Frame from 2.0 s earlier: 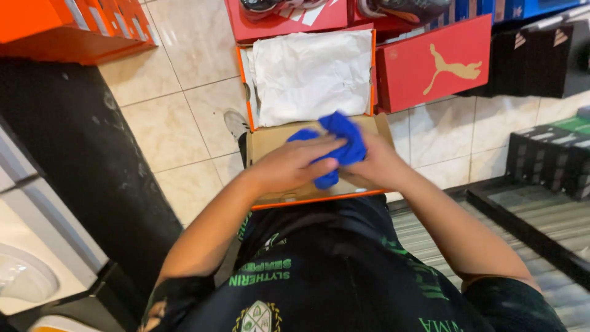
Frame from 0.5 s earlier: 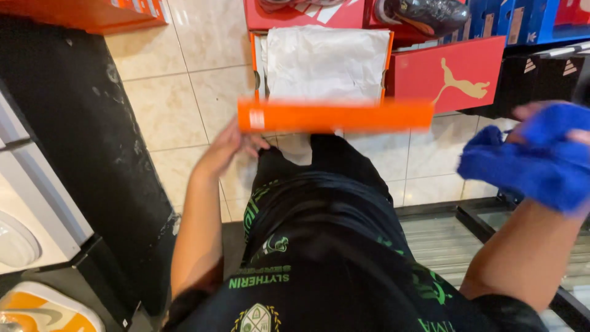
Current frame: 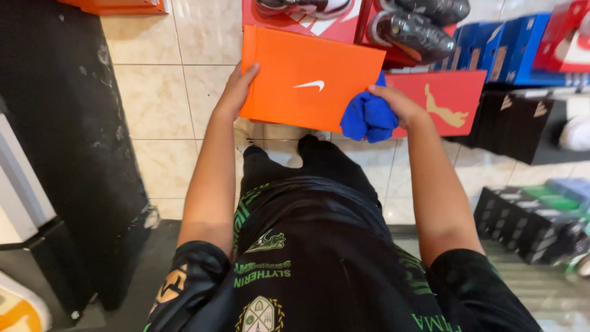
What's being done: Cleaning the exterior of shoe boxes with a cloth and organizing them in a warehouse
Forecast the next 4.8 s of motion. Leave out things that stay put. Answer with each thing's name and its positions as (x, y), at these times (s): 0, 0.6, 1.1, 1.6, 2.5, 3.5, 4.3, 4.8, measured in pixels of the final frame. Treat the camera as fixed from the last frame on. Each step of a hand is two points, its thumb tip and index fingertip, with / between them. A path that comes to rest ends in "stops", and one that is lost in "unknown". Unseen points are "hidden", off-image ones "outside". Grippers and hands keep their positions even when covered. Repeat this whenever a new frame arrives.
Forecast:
blue cloth: (369, 116) (299, 103) (170, 19) outside outside outside outside outside
orange Nike shoe box: (309, 83) (211, 66) outside outside outside outside stops
left hand: (255, 61)/(255, 56) (132, 47)/(138, 46) outside outside outside/(26, 5) outside outside outside
right hand: (371, 88)/(370, 89) (287, 72)/(297, 67) outside outside outside outside outside outside

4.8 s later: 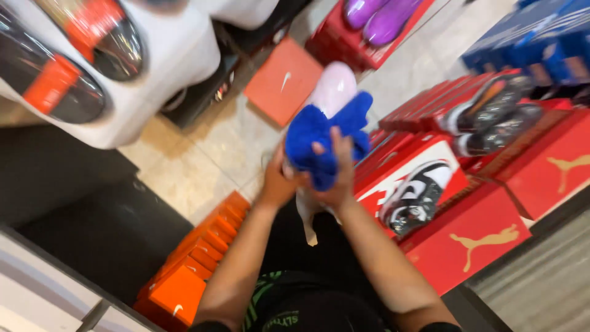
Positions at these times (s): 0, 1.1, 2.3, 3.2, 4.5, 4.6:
blue cloth: (324, 138) outside outside hidden outside outside
pink plastic-wrapped sneaker: (332, 92) outside outside hidden outside outside
left hand: (310, 171)/(289, 131) (544, 224)/(586, 175) unknown
right hand: (303, 165)/(327, 130) outside outside unknown

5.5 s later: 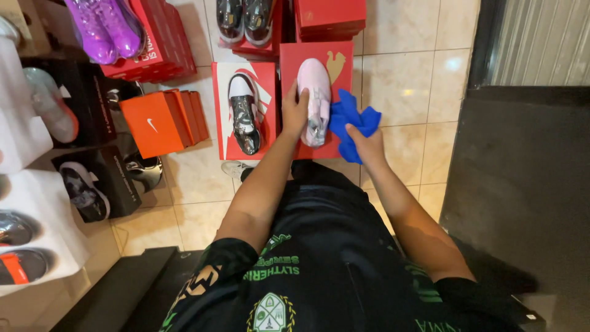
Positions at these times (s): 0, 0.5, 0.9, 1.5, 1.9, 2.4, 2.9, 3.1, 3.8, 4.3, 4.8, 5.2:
blue cloth: (352, 123) (346, 111) (127, 165) (108, 150) (130, 122) (159, 134) (157, 130) (157, 129) (155, 124) (158, 113) (197, 160) (160, 164)
pink plastic-wrapped sneaker: (313, 100) (315, 124) stops
orange Nike shoe box: (152, 124) (152, 124) (152, 124) (152, 124) (152, 124) (168, 145) (169, 144) (172, 142) (165, 134) (166, 133) (176, 134) (158, 132)
left hand: (306, 92)/(298, 82) (287, 103)/(288, 93) (110, 194)/(110, 186) (159, 193)/(161, 191) (143, 154)/(154, 162) (166, 155)/(162, 157) (161, 150)/(165, 154) (163, 149)/(167, 154) (159, 149)/(159, 153) (158, 150)/(159, 154) (162, 149)/(163, 157) (148, 159)/(157, 158)
right hand: (344, 124)/(355, 115) (340, 129)/(365, 107) (124, 181)/(127, 153) (108, 161)/(108, 149) (133, 137)/(133, 126) (159, 149)/(152, 143) (153, 159)/(152, 155) (152, 164)/(153, 161) (157, 135)/(147, 124) (154, 113)/(156, 107) (194, 153)/(200, 156) (156, 155)/(164, 156)

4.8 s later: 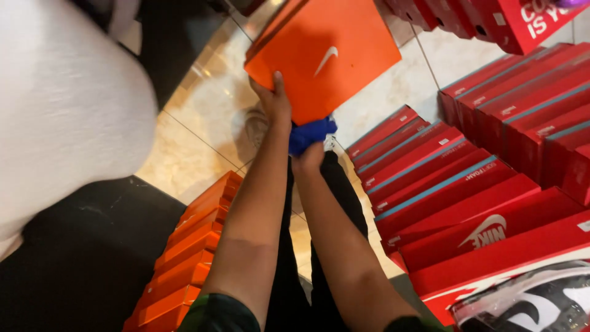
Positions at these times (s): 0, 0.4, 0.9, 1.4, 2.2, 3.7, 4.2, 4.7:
blue cloth: (311, 135) (288, 143) (291, 126) (311, 150) (283, 125) (349, 140) (273, 193) (307, 164)
orange Nike shoe box: (324, 60) (338, 66) (330, 84) (331, 85) (351, 81) (354, 123) (373, 121) (353, 100)
left hand: (275, 64)/(248, 64) (281, 123)/(277, 110) (271, 113)/(274, 106) (290, 119)/(297, 120) (290, 133)/(277, 105) (362, 152)/(367, 148) (288, 169)/(283, 178) (302, 123)/(298, 116)
right hand: (324, 126)/(315, 125) (297, 119)/(292, 115) (325, 88)/(374, 43) (331, 92)/(377, 49) (451, 71)/(415, 61) (439, 122)/(431, 125) (462, 103)/(443, 100) (393, 78)/(414, 66)

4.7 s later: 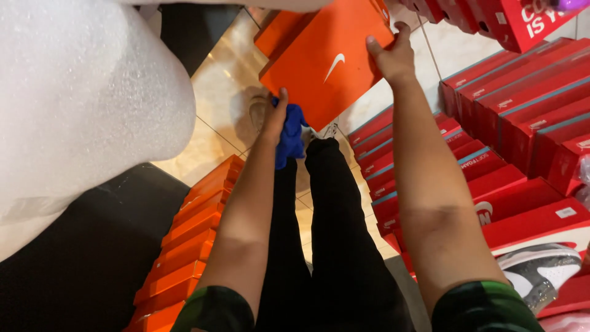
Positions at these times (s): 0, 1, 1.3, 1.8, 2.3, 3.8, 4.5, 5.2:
blue cloth: (290, 134) outside outside outside outside outside outside outside
pink plastic-wrapped sneaker: (572, 324) (572, 324) (572, 324) outside outside hidden hidden hidden
orange Nike shoe box: (332, 65) (462, 331) outside outside outside hidden hidden hidden
orange Nike shoe box: (277, 33) (277, 33) (277, 33) (277, 33) (277, 33) (277, 33) outside (298, 2)
left hand: (283, 91)/(281, 86) outside/(320, 278) outside outside outside (241, 71)/(241, 65) (246, 8)/(246, 7) (258, 33)/(258, 36)
right hand: (372, 41)/(394, 28) outside outside outside outside (284, 1)/outside outside outside

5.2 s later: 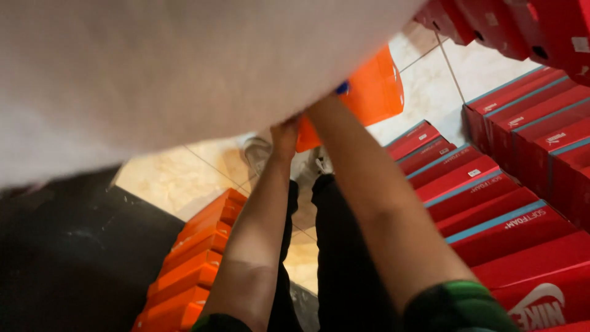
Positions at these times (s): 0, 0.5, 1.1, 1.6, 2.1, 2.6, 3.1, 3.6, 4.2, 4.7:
blue cloth: (342, 88) (335, 79) (381, 101) (305, 180) (272, 150) (267, 123) (313, 184) (401, 168) (327, 198) (266, 203)
orange Nike shoe box: (361, 97) (328, 99) (327, 99) (333, 95) (329, 102) (325, 108) (338, 152) (352, 154) (357, 162) (314, 140)
left hand: (299, 116)/(298, 118) (297, 117)/(283, 107) (300, 115)/(283, 106) (303, 109)/(273, 107) (272, 164)/(266, 154) (267, 131)/(264, 116) (292, 203)/(297, 191) (400, 203)/(426, 185) (321, 217)/(326, 206) (269, 191)/(261, 181)
right hand: (277, 64)/(287, 35) (330, 96)/(337, 63) (399, 107)/(407, 99) (309, 171)/(303, 175) (334, 112)/(350, 89) (333, 112)/(380, 72) (439, 153)/(415, 153) (438, 174)/(429, 165) (435, 175)/(428, 152) (371, 120)/(366, 111)

